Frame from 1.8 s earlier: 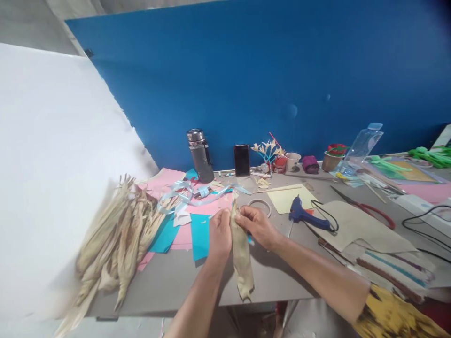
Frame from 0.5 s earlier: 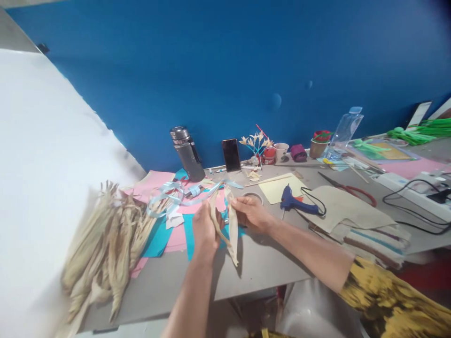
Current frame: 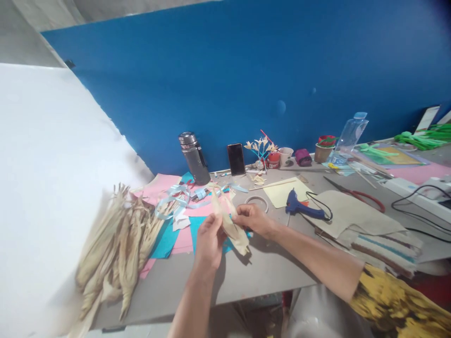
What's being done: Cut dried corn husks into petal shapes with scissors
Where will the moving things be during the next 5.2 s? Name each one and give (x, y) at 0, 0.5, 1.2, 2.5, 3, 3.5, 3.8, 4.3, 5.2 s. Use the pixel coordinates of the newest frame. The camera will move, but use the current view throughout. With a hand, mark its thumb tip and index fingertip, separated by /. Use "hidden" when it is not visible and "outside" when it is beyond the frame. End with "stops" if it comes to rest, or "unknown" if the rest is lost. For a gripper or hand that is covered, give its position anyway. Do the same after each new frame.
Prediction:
narrow dried corn husk piece: (236, 230) (240, 209) (237, 216) (238, 203) (298, 135) (357, 224) (290, 220) (254, 198) (254, 207)
wide dried corn husk piece: (219, 213) (173, 210) (182, 214) stops
left hand: (218, 208)/(218, 215) (167, 201)/(157, 198) (241, 207)/(238, 212) (242, 204)/(240, 204) (241, 223)/(238, 226) (268, 281)/(266, 308) (279, 234)/(274, 232) (255, 204)/(249, 211) (254, 214)/(249, 218)
right hand: (229, 216)/(239, 219) (232, 211)/(242, 213) (237, 204)/(242, 210) (236, 200)/(237, 204) (296, 144)/(303, 149) (349, 210)/(351, 214) (289, 212)/(293, 217) (249, 201)/(251, 205) (256, 206)/(259, 206)

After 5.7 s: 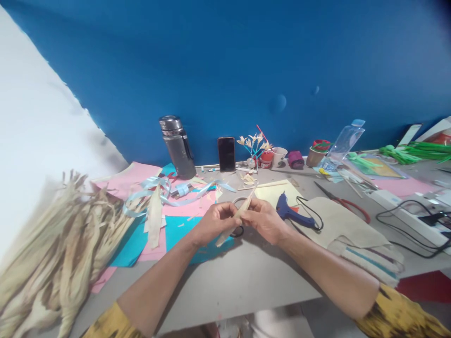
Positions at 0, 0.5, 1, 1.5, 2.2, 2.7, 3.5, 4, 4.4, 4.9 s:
black-handled scissors: (237, 231) (237, 231) (237, 231) (237, 231) (237, 231) (237, 231) (237, 231) (220, 233) (228, 202) (229, 210)
narrow dried corn husk piece: (237, 217) (242, 212) (240, 214) (242, 210) (236, 215) (244, 209) (219, 182) (205, 187) (202, 179) (218, 186)
left hand: (244, 220)/(237, 220) (244, 221)/(236, 221) (241, 221)/(235, 221) (243, 217)/(237, 220) (234, 215)/(229, 218) (244, 217)/(235, 221) (221, 193)/(216, 199) (210, 190)/(205, 192) (203, 188)/(199, 194) (220, 195)/(220, 202)
right hand: (240, 214)/(242, 213) (239, 217)/(241, 215) (245, 211)/(243, 209) (243, 211)/(243, 212) (251, 196)/(252, 205) (240, 212)/(245, 210) (253, 193)/(252, 191) (233, 230)/(232, 224) (232, 206)/(234, 205) (232, 212)/(233, 227)

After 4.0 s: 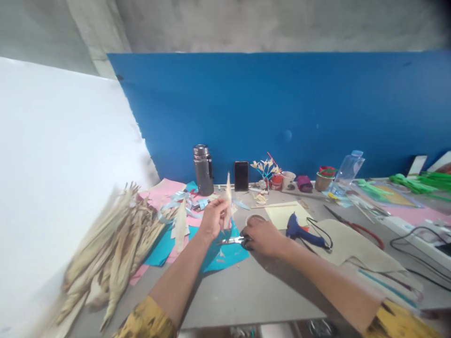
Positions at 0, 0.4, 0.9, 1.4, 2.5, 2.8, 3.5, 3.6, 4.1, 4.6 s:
black-handled scissors: (240, 239) (249, 211) (251, 215) (252, 216) (256, 213) (259, 212) (267, 209) (268, 210) (262, 209) (267, 228)
narrow dried corn husk piece: (228, 199) (228, 192) (239, 199) (239, 200) (238, 209) (240, 209) (252, 222) (253, 223) (248, 215) (244, 224)
left hand: (232, 202)/(227, 204) (228, 198)/(225, 204) (240, 206)/(240, 212) (241, 207)/(238, 212) (239, 207)/(235, 212) (243, 210)/(238, 213) (258, 223)/(251, 227) (258, 223)/(252, 228) (251, 219)/(245, 222) (244, 228)/(239, 231)
right hand: (249, 242)/(247, 237) (249, 218)/(250, 217) (251, 219)/(250, 235) (247, 222)/(255, 237) (257, 218)/(250, 230) (251, 221)/(250, 223) (256, 220)/(257, 216) (258, 219)/(258, 216) (263, 223)/(259, 224) (269, 247)/(270, 243)

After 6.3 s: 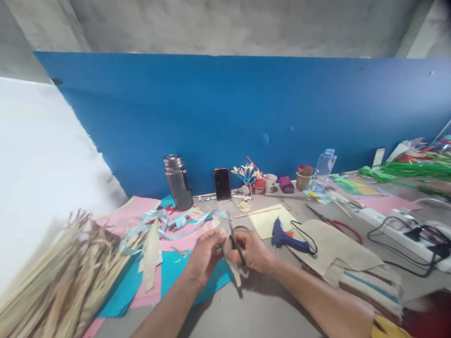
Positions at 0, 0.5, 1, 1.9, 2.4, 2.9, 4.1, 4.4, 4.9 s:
black-handled scissors: (233, 240) (243, 227) (243, 229) (230, 244) (231, 247) (230, 247) (231, 255) (232, 256) (235, 246)
narrow dried corn husk piece: (230, 253) (234, 241) (227, 238) (219, 236) (217, 241) (217, 241) (214, 249) (209, 230) (210, 234)
left hand: (228, 237)/(222, 241) (218, 225)/(221, 233) (229, 237)/(225, 242) (219, 229)/(216, 236) (217, 233)/(215, 237) (218, 234)/(216, 238) (209, 226)/(210, 233) (210, 224)/(208, 231) (206, 264)/(200, 260)
right hand: (229, 256)/(232, 253) (235, 241)/(239, 237) (231, 239)/(236, 240) (230, 255)/(231, 262) (229, 260)/(234, 266) (226, 262)/(237, 265) (227, 273)/(247, 267) (230, 271)/(249, 265) (230, 258)/(248, 259)

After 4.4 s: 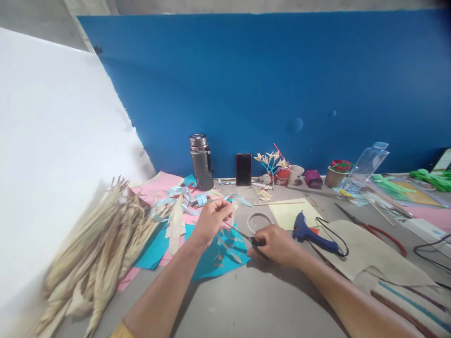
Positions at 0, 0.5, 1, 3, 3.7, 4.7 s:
black-handled scissors: (251, 239) (255, 231) (259, 220) hidden (251, 229) (260, 216)
left hand: (234, 205)/(231, 212) (225, 242)/(220, 237) (227, 234)/(229, 234) (243, 207)/(239, 215) (245, 211)/(240, 216) (241, 215)/(238, 215)
right hand: (248, 253)/(268, 251) (249, 241)/(267, 245) (250, 237)/(254, 229) unknown

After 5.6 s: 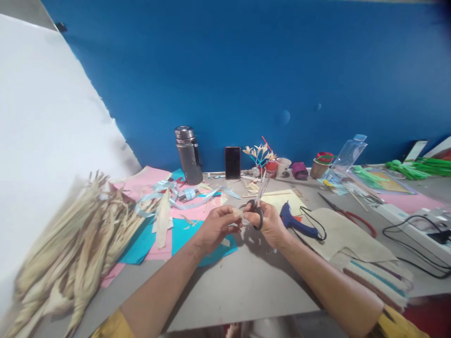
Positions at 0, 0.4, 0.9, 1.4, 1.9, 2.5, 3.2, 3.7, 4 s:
black-handled scissors: (258, 202) (239, 218) (239, 222) stops
narrow dried corn husk piece: (238, 213) (226, 201) stops
left hand: (242, 216)/(236, 220) (227, 204)/(224, 209) (226, 204)/(222, 208) (226, 204)/(221, 208) (225, 204)/(219, 208) (225, 207)/(220, 211) (226, 207)/(221, 212) stops
right hand: (243, 215)/(246, 212) (237, 228)/(240, 237) (237, 232)/(241, 242) (235, 233)/(245, 245) stops

